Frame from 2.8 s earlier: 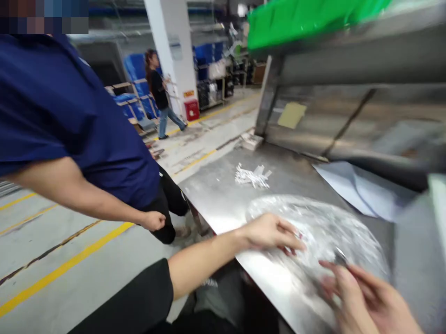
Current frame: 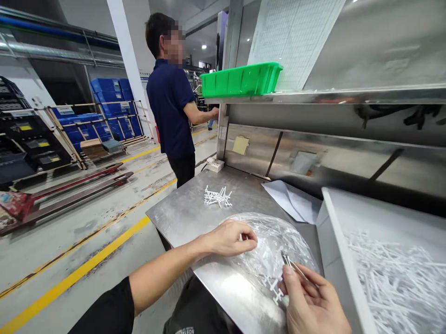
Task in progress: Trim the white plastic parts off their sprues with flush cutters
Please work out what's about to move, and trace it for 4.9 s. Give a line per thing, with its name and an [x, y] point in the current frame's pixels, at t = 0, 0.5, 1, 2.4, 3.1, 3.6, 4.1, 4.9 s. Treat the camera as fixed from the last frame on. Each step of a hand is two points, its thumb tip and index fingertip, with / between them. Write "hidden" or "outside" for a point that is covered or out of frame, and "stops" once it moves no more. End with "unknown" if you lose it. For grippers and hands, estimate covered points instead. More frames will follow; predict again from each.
small metal clippers: [291, 265] [283, 248] [281, 271] [275, 276] [273, 268] [270, 271] [268, 272] [265, 269]
white plastic sprue: [275, 288] [270, 269] [252, 239] [253, 248] [260, 253] [256, 246] stops
left hand: [254, 244]/[256, 245] [273, 273]/[274, 264] [267, 262]/[260, 239] [264, 265]/[267, 258] [272, 259]/[268, 259] [266, 252]/[264, 252] [268, 261]/[263, 254] [266, 261]/[261, 255]
right hand: [281, 260]/[294, 264] [276, 252]/[284, 248] [277, 278]/[285, 272] [273, 280]/[279, 272] [277, 268]/[274, 270] [267, 275]/[275, 270] [265, 276]/[271, 268] [266, 275]/[265, 269]

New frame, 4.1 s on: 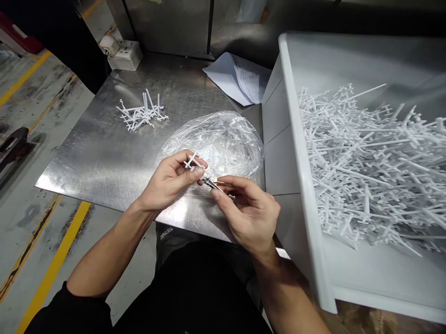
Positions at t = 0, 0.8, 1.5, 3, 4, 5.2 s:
small metal clippers: [213, 186] [210, 183] [224, 170] [221, 174] [219, 173] [222, 179]
white plastic sprue: [196, 164] [196, 166] [192, 158] [212, 183] [213, 182] [211, 186]
left hand: [211, 175]/[206, 168] [209, 176]/[205, 169] [208, 161]/[201, 160] [212, 181]/[217, 185] [211, 181]/[219, 153] [209, 189]/[216, 162]
right hand: [211, 190]/[216, 180] [212, 187]/[210, 183] [223, 172]/[226, 170] [223, 173]/[222, 175] [220, 168]/[221, 178] [218, 184]/[224, 178]

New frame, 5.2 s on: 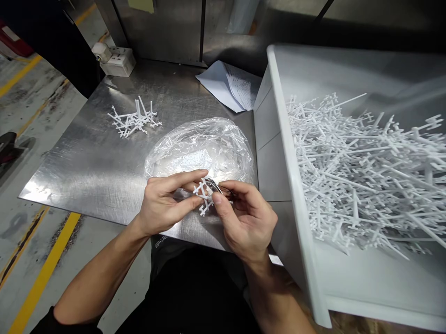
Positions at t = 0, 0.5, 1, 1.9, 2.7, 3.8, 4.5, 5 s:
white plastic sprue: [204, 195] [204, 197] [204, 194] [195, 174] [197, 179] [199, 173] stops
left hand: [203, 197]/[208, 171] [205, 197]/[214, 172] [205, 195]/[212, 170] [195, 177]/[193, 154] [198, 180]/[193, 159] [202, 177]/[199, 154] stops
right hand: [211, 193]/[217, 187] [212, 192]/[217, 186] [215, 189]/[216, 184] [213, 184]/[215, 186] [213, 187]/[215, 187] [212, 180]/[214, 186] [216, 181]/[219, 183] [205, 190]/[210, 186]

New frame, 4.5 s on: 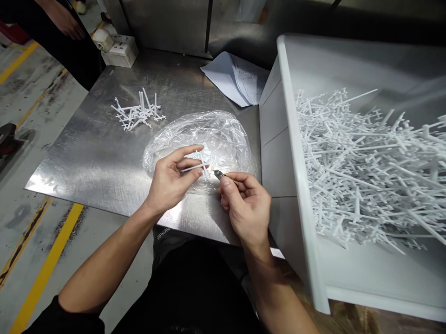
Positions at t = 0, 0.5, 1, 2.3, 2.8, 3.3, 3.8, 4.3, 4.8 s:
small metal clippers: [220, 176] [213, 181] [213, 177] [218, 206] [218, 233] [219, 262] [219, 292] [214, 189] [212, 181]
white plastic sprue: [203, 164] [203, 164] [203, 162] [141, 110] hidden hidden hidden hidden hidden
white plastic sprue: hidden hidden hidden hidden hidden hidden hidden [178, 183] [198, 187]
left hand: [206, 169]/[205, 147] [206, 169]/[206, 148] [215, 167]/[207, 149] [149, 112]/[152, 109] [315, 155]/[304, 139] unknown
right hand: [221, 176]/[223, 177] [210, 184]/[215, 180] [214, 175]/[215, 181] [217, 211]/[218, 205] [196, 302]/[207, 276] unknown

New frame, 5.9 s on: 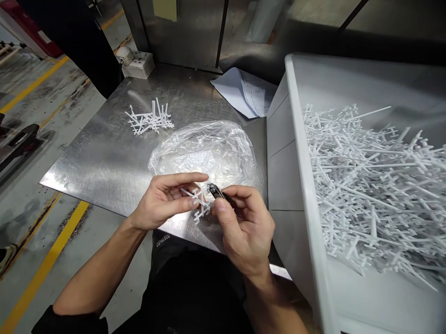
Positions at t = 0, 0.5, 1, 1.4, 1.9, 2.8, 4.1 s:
small metal clippers: [218, 193] [218, 193] [218, 194] [218, 192] [218, 190] [213, 181] [222, 175]
white plastic sprue: [201, 201] [202, 201] [201, 203] [202, 200] [203, 199] [204, 189] [205, 184]
left hand: [202, 202]/[206, 176] [203, 202]/[206, 177] [203, 202]/[207, 179] [203, 203]/[207, 176] [205, 200]/[210, 175] [206, 190]/[210, 165] [207, 183]/[204, 162]
right hand: [213, 198]/[219, 196] [213, 199]/[220, 197] [214, 198]/[219, 197] [213, 198]/[219, 194] [214, 195]/[219, 193] [215, 180]/[217, 187] [222, 171]/[224, 183]

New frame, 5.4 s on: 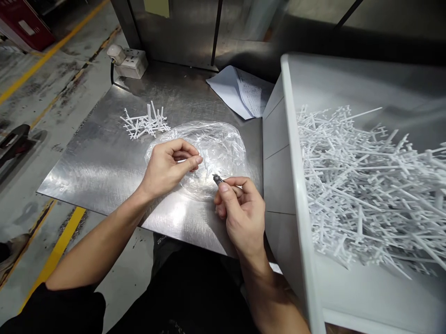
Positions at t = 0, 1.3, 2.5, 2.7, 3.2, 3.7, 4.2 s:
small metal clippers: [218, 181] [218, 184] [214, 185] [213, 186] [213, 178] [229, 176] [218, 167]
white plastic sprue: [203, 165] [203, 171] [205, 169] [204, 169] [207, 167] [207, 171] [205, 174]
left hand: [209, 163]/[200, 157] [207, 181]/[205, 151] [217, 177]/[200, 165] [214, 176]/[200, 167] [213, 173]/[203, 165] [214, 173]/[203, 167] [205, 172]/[207, 157]
right hand: [220, 180]/[223, 185] [215, 188]/[220, 186] [209, 188]/[216, 184] [210, 188]/[215, 186] [214, 176]/[217, 183] [230, 176]/[232, 179] [218, 171]/[222, 169]

